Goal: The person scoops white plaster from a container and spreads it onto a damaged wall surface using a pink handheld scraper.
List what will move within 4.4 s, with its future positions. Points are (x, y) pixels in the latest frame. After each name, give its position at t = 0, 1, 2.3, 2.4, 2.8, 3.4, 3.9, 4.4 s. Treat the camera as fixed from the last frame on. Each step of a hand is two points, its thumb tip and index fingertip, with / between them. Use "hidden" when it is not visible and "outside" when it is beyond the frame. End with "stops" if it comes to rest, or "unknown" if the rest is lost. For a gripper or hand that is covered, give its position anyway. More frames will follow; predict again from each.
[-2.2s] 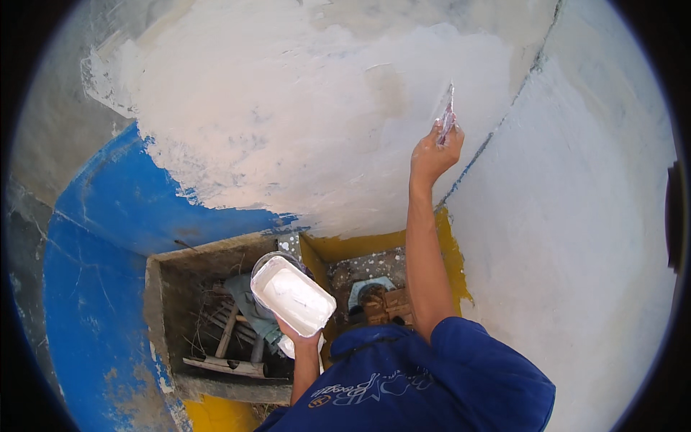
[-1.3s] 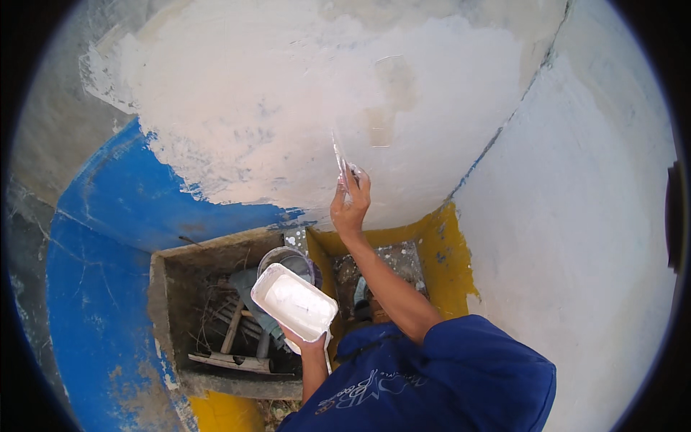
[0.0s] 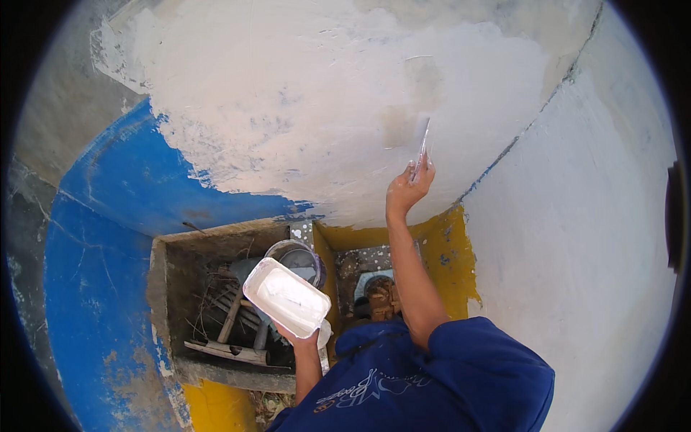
pink plaster scraper: (421, 147) (410, 152) (370, 108) (402, 95) (420, 108) (375, 95) (455, 98) (404, 109)
right hand: (409, 168)/(420, 154) (397, 166)/(408, 154) (374, 141)/(373, 106) (393, 126)/(400, 90) (417, 132)/(423, 102) (366, 126)/(372, 86) (446, 122)/(457, 89) (403, 134)/(406, 100)

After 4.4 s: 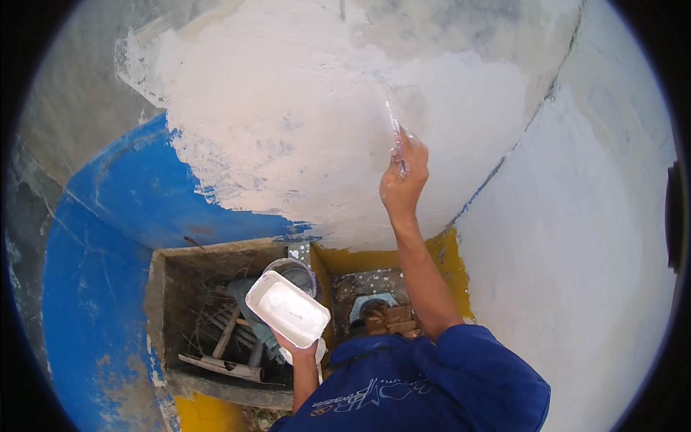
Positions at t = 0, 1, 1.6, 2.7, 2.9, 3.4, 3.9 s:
pink plaster scraper: (396, 134) (371, 203) (340, 294) (405, 179) (406, 123) (420, 123) (414, 102)
white rectangular plaster container: (287, 309) (299, 308) (339, 298) (350, 297) (345, 296) (327, 301) (322, 302)
left hand: (271, 318)/(281, 297) (278, 315)/(291, 295) (306, 307)/(325, 285) (318, 300)/(336, 283) (316, 299)/(336, 282) (301, 304)/(319, 286) (296, 306)/(314, 286)
right hand: (396, 157)/(397, 126) (377, 219)/(374, 201) (350, 304)/(345, 293) (411, 192)/(405, 186) (397, 141)/(406, 118) (407, 142)/(419, 119) (398, 117)/(412, 92)

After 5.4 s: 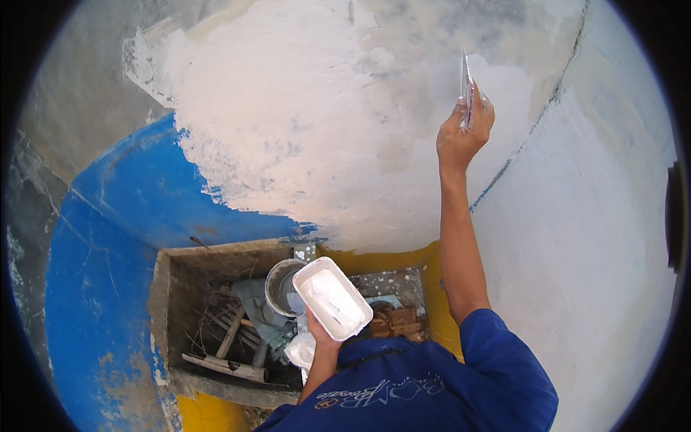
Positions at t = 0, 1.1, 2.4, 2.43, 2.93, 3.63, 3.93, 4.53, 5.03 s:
pink plaster scraper: (466, 91) (402, 91) (344, 127) (338, 133) (358, 126) (375, 121) (326, 272) (333, 289) (354, 270)
white rectangular plaster container: (333, 298) hidden (330, 297) (330, 297) (326, 298) (323, 297) (323, 286) (327, 294) (341, 283)
right hand: (451, 104)/(461, 80) (395, 123)/(393, 93) (363, 150)/(350, 122) (362, 150)/(348, 122) (372, 149)/(351, 127) (383, 141)/(379, 121) (339, 276)/(336, 263) (341, 291)/(337, 280) (364, 275)/(359, 261)

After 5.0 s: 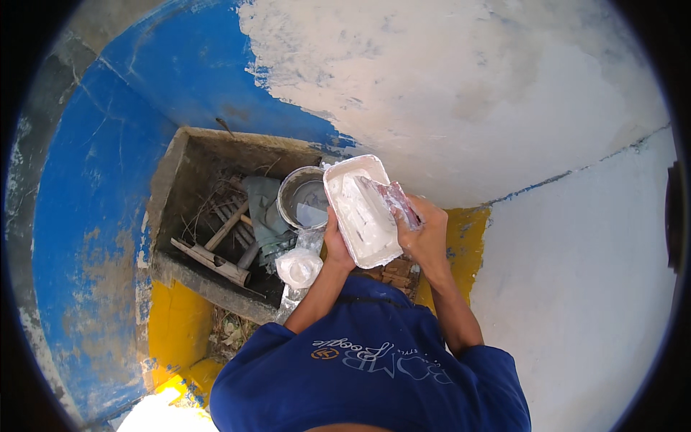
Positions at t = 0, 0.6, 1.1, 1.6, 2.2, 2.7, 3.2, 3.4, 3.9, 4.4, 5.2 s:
pink plaster scraper: (388, 202) (405, 198) (382, 200) (559, 40) (581, 5) outside (605, 38) (481, 45) (447, 73) (435, 45) outside
white rectangular plaster container: (364, 211) (369, 207) (374, 203) (360, 217) (347, 214) (346, 214) (345, 214) (344, 215) (341, 217) stops
left hand: (327, 207)/(356, 191) (333, 203)/(360, 189) (337, 199)/(363, 188) (328, 209)/(352, 199) (314, 210)/(340, 197) unknown
right hand: (397, 212)/(397, 194) (417, 192)/(411, 185) (397, 191)/(389, 186) (548, 57)/(559, 42) (575, 30)/(580, 6) (495, 30)/(486, 5) (595, 63)/(604, 41) (490, 79)/(484, 51) (465, 98)/(450, 77) (454, 68)/(441, 44) (504, 3)/outside

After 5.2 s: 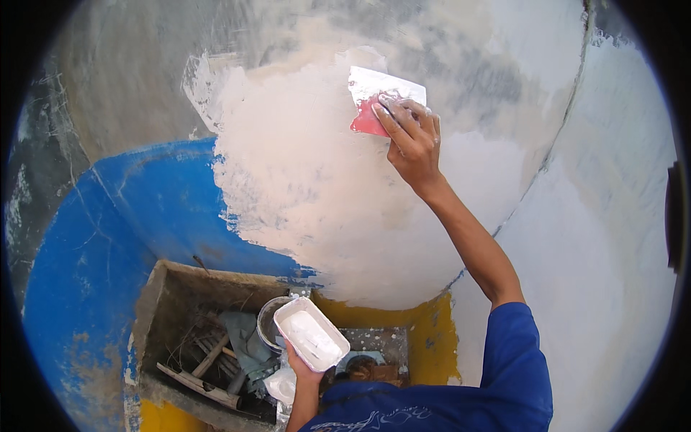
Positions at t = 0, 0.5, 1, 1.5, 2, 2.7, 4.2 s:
pink plaster scraper: (383, 103) (443, 29) (386, 69) (374, 79) (429, 16) (372, 46) (369, 53)
right hand: (392, 132)/(374, 114) (459, 66)/(447, 41) (406, 99)/(386, 78) (385, 111)/(366, 91) (442, 47)/(431, 24) (395, 68)/(374, 51) (387, 82)/(366, 67)

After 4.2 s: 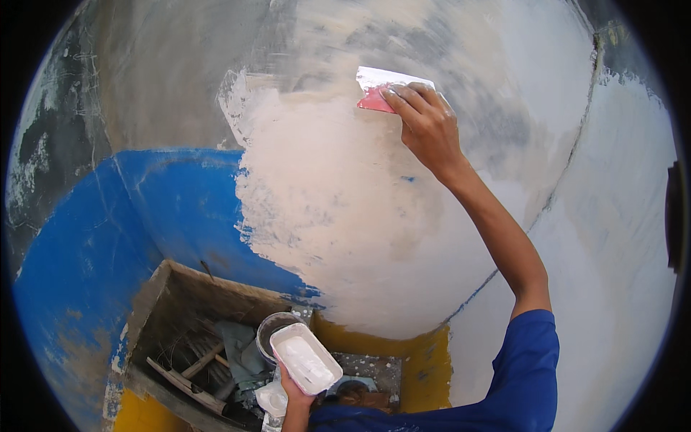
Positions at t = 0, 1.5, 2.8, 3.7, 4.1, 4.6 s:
pink plaster scraper: (391, 91) (382, 156) (369, 167) (415, 71) (370, 162) (447, 66)
right hand: (404, 119)/(387, 103) (390, 181)/(374, 160) (382, 185)/(364, 169) (435, 103)/(421, 81) (391, 170)/(371, 159) (466, 90)/(454, 69)

